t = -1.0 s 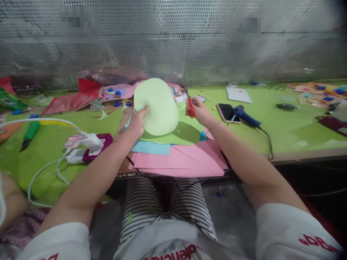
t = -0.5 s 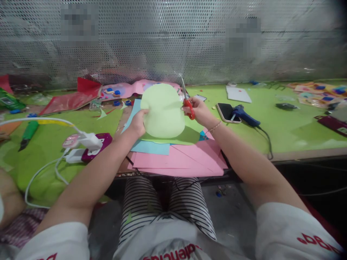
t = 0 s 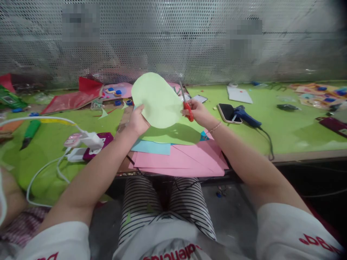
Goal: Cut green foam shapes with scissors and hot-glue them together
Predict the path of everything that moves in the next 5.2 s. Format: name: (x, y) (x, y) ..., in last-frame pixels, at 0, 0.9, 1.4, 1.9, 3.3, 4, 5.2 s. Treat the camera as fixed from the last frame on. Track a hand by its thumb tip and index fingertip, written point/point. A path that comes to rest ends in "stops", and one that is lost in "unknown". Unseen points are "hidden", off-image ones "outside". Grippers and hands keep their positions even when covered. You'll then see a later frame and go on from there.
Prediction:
pale green oval foam cutout: (157, 101) (192, 93) (199, 95) (205, 97) (189, 123) (177, 120) (173, 131)
red-handled scissors: (186, 104) (214, 95) (219, 95) (224, 94) (211, 97) (195, 113) (200, 109)
large lime green foam sheet: (172, 132) (170, 124) (169, 124) (170, 121) (170, 131) (166, 130) (166, 130)
left hand: (146, 104)/(151, 99) (151, 127)/(142, 118) (149, 126)/(142, 113) (143, 112)/(142, 112) (148, 124)/(147, 115) (159, 135)/(162, 114) (173, 155)/(176, 134)
right hand: (178, 113)/(186, 107) (206, 95)/(214, 96) unknown

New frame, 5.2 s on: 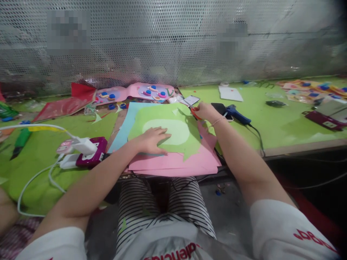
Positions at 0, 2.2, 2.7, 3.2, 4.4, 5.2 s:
pale green oval foam cutout: (167, 131) (155, 122) (151, 118) (153, 123) (146, 103) (147, 105)
red-handled scissors: (192, 109) (191, 118) stops
blue hot glue gun: (236, 114) hidden hidden (220, 85) (163, 118) (160, 121)
left hand: (168, 155)/(170, 135) (153, 131)/(157, 125) (146, 129)/(153, 124) (151, 132)/(156, 130) (141, 112)/(144, 110) (144, 113)/(149, 114)

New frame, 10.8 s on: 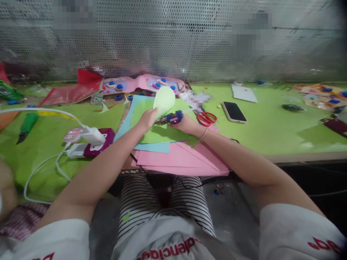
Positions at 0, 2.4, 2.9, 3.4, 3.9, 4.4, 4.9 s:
pale green oval foam cutout: (163, 101) (166, 102) (166, 102) (166, 102) (168, 103) (167, 102) (170, 104)

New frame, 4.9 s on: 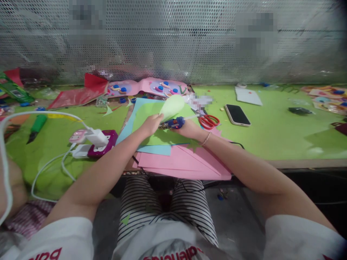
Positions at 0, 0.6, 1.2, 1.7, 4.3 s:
right hand: (172, 130)/(173, 128) (172, 129)/(173, 128) (173, 128)/(175, 128) (174, 127)/(175, 125) (178, 126)/(177, 123)

